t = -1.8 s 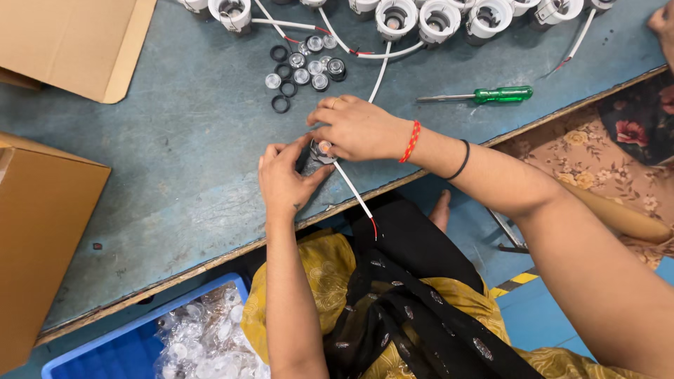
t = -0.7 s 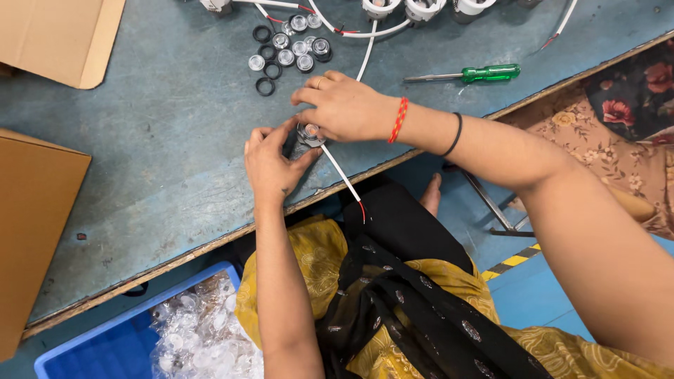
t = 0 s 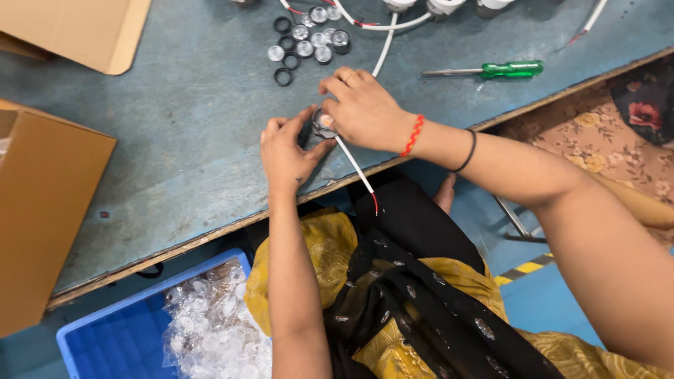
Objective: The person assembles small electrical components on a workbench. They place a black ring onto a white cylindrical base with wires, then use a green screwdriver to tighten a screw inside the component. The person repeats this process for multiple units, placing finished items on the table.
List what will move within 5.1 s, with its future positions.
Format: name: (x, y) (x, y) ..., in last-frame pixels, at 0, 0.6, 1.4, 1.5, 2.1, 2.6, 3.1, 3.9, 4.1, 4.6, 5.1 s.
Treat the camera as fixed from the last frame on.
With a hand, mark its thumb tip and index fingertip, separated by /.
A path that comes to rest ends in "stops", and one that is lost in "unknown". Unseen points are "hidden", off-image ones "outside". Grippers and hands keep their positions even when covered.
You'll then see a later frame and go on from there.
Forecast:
round metal LED base with white cable: (323, 123) (317, 129) (312, 139) (312, 141) (300, 151) (298, 148) (310, 144) (321, 135) (307, 145) (302, 141) (302, 140)
black plastic ring: (324, 120) hidden hidden hidden hidden hidden hidden (379, 96) (372, 104) (373, 97) (375, 96)
left hand: (335, 145)/(314, 107) (333, 145)/(313, 111) (331, 151)/(316, 117) (329, 153)/(311, 120) (318, 158)/(306, 129) (320, 158)/(300, 133) (328, 157)/(308, 125) (322, 160)/(303, 122) (317, 164)/(299, 131) (308, 165)/(290, 133) (309, 164)/(290, 133)
right hand: (329, 123)/(332, 109) (331, 141)/(326, 122) (335, 132)/(334, 118) (334, 140)/(331, 123) (325, 144)/(321, 129) (313, 142)/(310, 129) (330, 140)/(328, 130) (382, 114)/(382, 108) (370, 123)/(372, 114) (370, 121)/(370, 109) (370, 120)/(369, 107)

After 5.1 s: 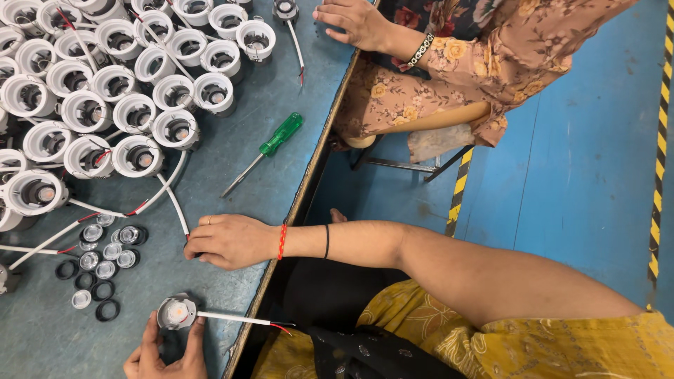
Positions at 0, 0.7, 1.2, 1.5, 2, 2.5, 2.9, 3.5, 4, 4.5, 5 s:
black plastic ring: (189, 245) (191, 252) (196, 251) (191, 252) (195, 258) (154, 250) (172, 255) (190, 266) (181, 278) (162, 319) (160, 326)
left hand: (203, 324)/(159, 321) (203, 324)/(156, 317) (206, 319)/(159, 311) (204, 320)/(155, 314) (204, 322)/(156, 315) (206, 319)/(159, 311) (207, 314)/(161, 308) (208, 319)/(164, 316) (201, 329)/(154, 328) (196, 323)/(148, 316) (193, 325)/(147, 319)
right hand: (204, 264)/(192, 258) (206, 264)/(194, 259) (208, 261)/(197, 256) (204, 263)/(194, 259) (202, 268)/(188, 257) (167, 236)/(165, 241) (185, 256)/(181, 250) (200, 276)/(194, 263) (190, 288)/(187, 277) (183, 318)/(166, 318) (179, 319)/(154, 321)

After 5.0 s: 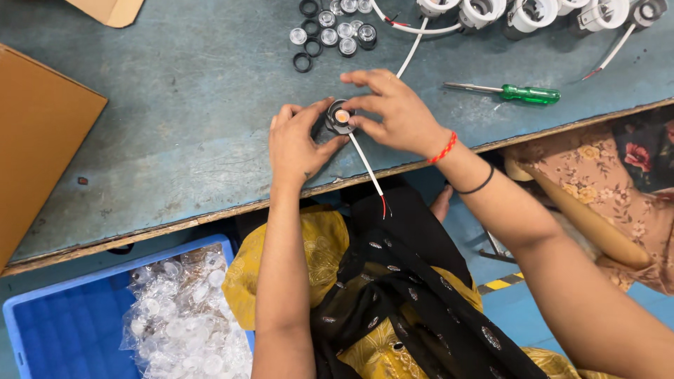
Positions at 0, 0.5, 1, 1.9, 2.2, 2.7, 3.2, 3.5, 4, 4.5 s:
round metal LED base with white cable: (340, 117) (339, 116) (339, 120) (335, 109) (336, 111) (328, 112) (332, 116) (322, 117) (337, 113) (333, 115)
black plastic ring: (341, 115) (340, 115) (335, 115) (325, 116) (323, 121) (320, 118) (322, 123) (329, 118) (341, 111) (338, 108)
left hand: (347, 141)/(333, 101) (347, 140)/(331, 100) (350, 139)/(333, 105) (343, 133)/(323, 91) (345, 134)/(324, 92) (341, 137)/(316, 85) (342, 136)/(317, 88) (338, 136)/(316, 94) (346, 137)/(328, 95) (346, 137)/(326, 98)
right hand: (353, 125)/(345, 107) (344, 119)/(342, 102) (351, 126)/(338, 106) (343, 117)/(340, 93) (343, 114)/(331, 100) (342, 117)/(338, 105) (339, 120)/(337, 108) (328, 113)/(329, 94) (345, 125)/(342, 117) (349, 111)/(344, 107)

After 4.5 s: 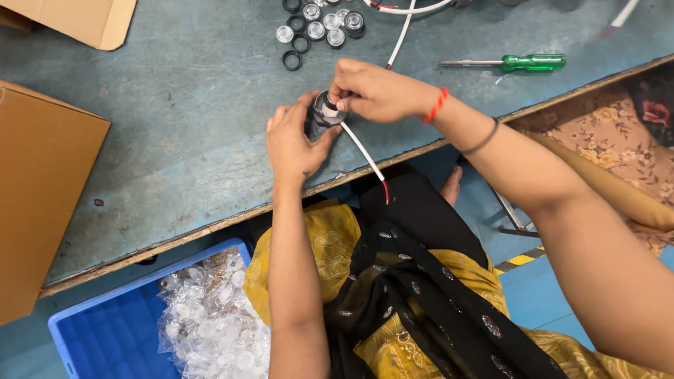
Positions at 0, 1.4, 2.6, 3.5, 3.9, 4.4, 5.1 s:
round metal LED base with white cable: (327, 111) (149, 147) (140, 141) (148, 115) (155, 114) (295, 97) (241, 123)
black plastic ring: (331, 103) (249, 69) stops
black plastic ring: hidden hidden hidden hidden (361, 121) (321, 102) (321, 102)
left hand: (342, 131)/(319, 94) (166, 162)/(155, 152) outside (169, 120)/(119, 104) (180, 123)/(135, 106) (313, 106)/(286, 80) (251, 131)/(221, 108)
right hand: (342, 105)/(337, 102) (312, 49)/(321, 5) (304, 70)/(306, 50) (342, 106)/(340, 104) (339, 118)/(340, 116) (391, 70)/(391, 62) (339, 241)/(337, 233)

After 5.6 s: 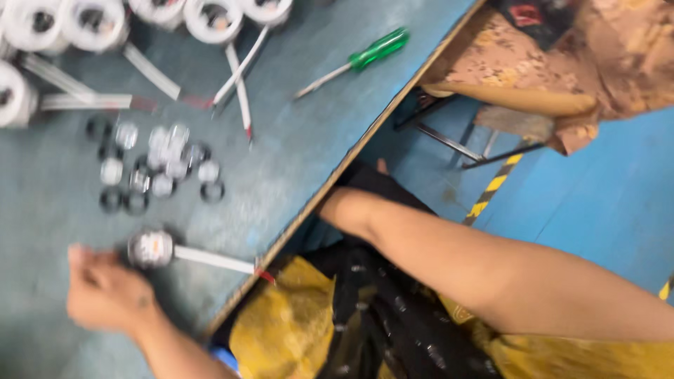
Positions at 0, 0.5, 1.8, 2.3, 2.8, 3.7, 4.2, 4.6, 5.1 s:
left hand: (78, 257)/(115, 259) (92, 299)/(128, 300) (53, 254)/(89, 254) unknown
right hand: (279, 245)/(277, 234) (280, 245)/(274, 235) (252, 231)/(241, 213) (271, 276)/(244, 244) (405, 368)/(343, 346) outside outside outside/(439, 360) (341, 337)/(341, 308)

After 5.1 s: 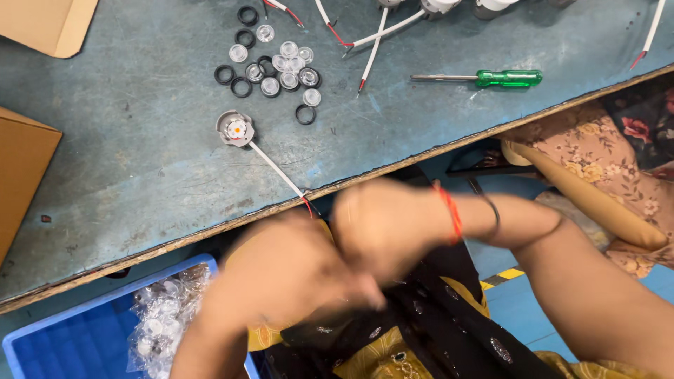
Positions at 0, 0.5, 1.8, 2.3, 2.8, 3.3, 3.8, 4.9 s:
round metal LED base with white cable: (236, 128) (222, 122) (227, 128) (223, 129) (217, 130) (211, 123) (207, 135) (233, 136)
small clear round lens: hidden hidden (284, 60) (292, 47) (304, 46) (361, 93) (364, 92) hidden
left hand: (341, 300)/(311, 295) (247, 116)/(224, 103) (250, 124)/(225, 103) (247, 124)/(223, 105) (246, 121)/(214, 100) (240, 115)/(203, 100) (40, 196)/(19, 231) (261, 122)/(227, 122)
right hand: (369, 273)/(383, 247) (267, 112)/(250, 57) (302, 60)/(296, 55) (301, 53)/(300, 45) (304, 43)/(297, 29) (364, 91)/(365, 81) (366, 89)/(363, 79) (357, 114)/(351, 104)

